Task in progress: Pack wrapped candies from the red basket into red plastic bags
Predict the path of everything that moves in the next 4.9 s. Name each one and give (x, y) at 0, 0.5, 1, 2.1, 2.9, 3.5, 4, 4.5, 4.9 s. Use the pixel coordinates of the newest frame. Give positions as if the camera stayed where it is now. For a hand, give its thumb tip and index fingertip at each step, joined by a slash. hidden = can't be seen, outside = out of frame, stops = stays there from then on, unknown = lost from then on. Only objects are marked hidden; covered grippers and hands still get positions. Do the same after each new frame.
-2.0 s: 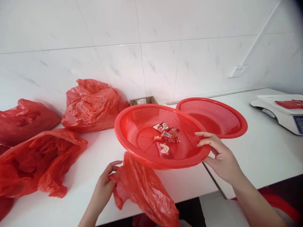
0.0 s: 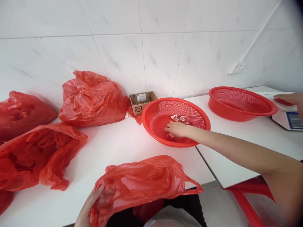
red plastic bag: (142, 183) (145, 181) (147, 182) (148, 181) (134, 184) (140, 175) (142, 173) (141, 177) (140, 175)
pink candy packet with a white heart: (170, 136) (159, 131) (155, 137) (156, 138) (152, 154) (149, 164) stops
red snack packet with black lettering: (180, 127) (180, 127) (180, 127) (180, 127) (180, 127) (178, 126) (158, 135) (137, 169) (137, 169)
left hand: (105, 188)/(103, 186) (111, 184)/(108, 182) (112, 185)/(107, 185) (115, 184)/(110, 185) (117, 188)/(113, 186) (101, 190)/(110, 179) (112, 192)/(106, 179) (110, 195)/(104, 181) (111, 193)/(107, 178)
right hand: (173, 135)/(168, 133) (160, 128)/(156, 119) (156, 134)/(153, 127) (166, 139)/(163, 144) unknown

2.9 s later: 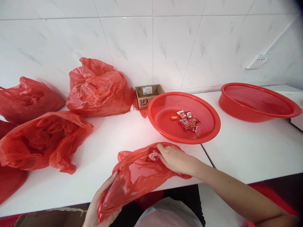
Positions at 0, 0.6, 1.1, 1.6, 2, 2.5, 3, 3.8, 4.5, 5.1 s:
red plastic bag: (137, 175) (143, 167) (146, 166) (144, 170) (144, 168) (143, 168) (143, 166) hidden hidden hidden
pink candy packet with a white heart: (157, 148) (153, 158) stops
red snack packet with black lettering: (186, 124) (185, 123) (165, 129) (141, 162) stops
white candy packet with red hearts: (194, 126) hidden hidden (189, 126) (188, 125) (170, 128) (142, 155) stops
small red and white wrapped candy: (189, 115) (189, 115) (189, 115) (189, 115) (189, 115) hidden hidden (186, 119) (141, 157) (132, 184)
small white-ended wrapped candy: (182, 114) (182, 114) (182, 114) (182, 114) (182, 114) (182, 114) (182, 114) (182, 114) (182, 114) (175, 120)
left hand: (121, 177)/(117, 176) (106, 178)/(114, 168) (116, 180)/(111, 168) (114, 183)/(108, 170) (115, 181)/(112, 167) (116, 181)/(112, 167) (115, 182)/(111, 169) unknown

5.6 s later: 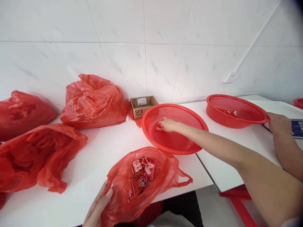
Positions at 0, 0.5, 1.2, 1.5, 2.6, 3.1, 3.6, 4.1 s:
red plastic bag: (140, 180) (142, 181) (141, 185) (136, 190) (117, 208) (113, 190) (116, 179) (113, 176)
small white-ended wrapped candy: (161, 125) (162, 127) (142, 158) (136, 168) hidden hidden hidden hidden
small orange wrapped candy: (159, 129) (158, 131) (133, 172) hidden hidden hidden hidden hidden
left hand: (115, 190)/(110, 177) (114, 191)/(112, 178) (111, 189)/(109, 176) (107, 192)/(104, 179) unknown
right hand: (162, 129)/(161, 127) (161, 130)/(160, 128) (142, 163)/(136, 158) (145, 175)/(129, 160) (171, 126)/(179, 123) (69, 163)/(93, 154) (122, 139)/(119, 133) (122, 153)/(116, 149)

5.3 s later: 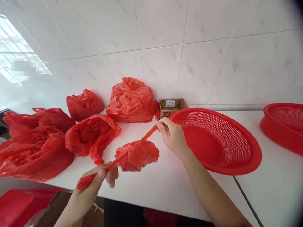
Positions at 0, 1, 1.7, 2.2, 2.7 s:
red plastic bag: (137, 155) (155, 176) (143, 164) (146, 173) (142, 170)
left hand: (104, 173)/(110, 190) (149, 156)/(151, 163) (140, 157)/(131, 163) (137, 155)/(131, 156) (135, 154)/(138, 150)
right hand: (157, 124)/(158, 130) (143, 142)/(141, 142) (151, 155)/(153, 160) (141, 156)/(141, 151) (140, 153)/(142, 155)

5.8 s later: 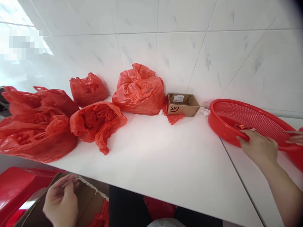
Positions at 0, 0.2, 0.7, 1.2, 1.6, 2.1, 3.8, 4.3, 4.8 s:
red plastic basket: (251, 125) (242, 131) (228, 131) stops
red plastic bag: (103, 139) (103, 139) (137, 146) (141, 142) (151, 143) (155, 146) hidden (157, 140) (171, 138)
left hand: (74, 175)/(72, 172) (95, 150)/(94, 144) (127, 151)/(128, 147) (112, 154)/(111, 153) (135, 161)/(132, 156) (142, 166)/(138, 161) unknown
right hand: (237, 136)/(237, 134) (228, 144)/(224, 140) (169, 162)/(167, 150) (180, 138)/(179, 141) (181, 140)/(183, 137) (167, 148)/(170, 136) unknown

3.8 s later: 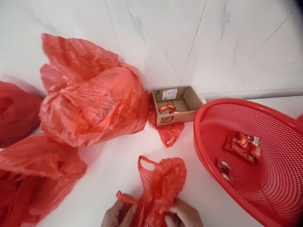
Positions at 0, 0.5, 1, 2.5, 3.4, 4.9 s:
red plastic bag: hidden (148, 202) outside outside hidden outside
dark red and silver wrapped candies: (225, 170) (225, 170) (225, 170) (225, 170) hidden outside

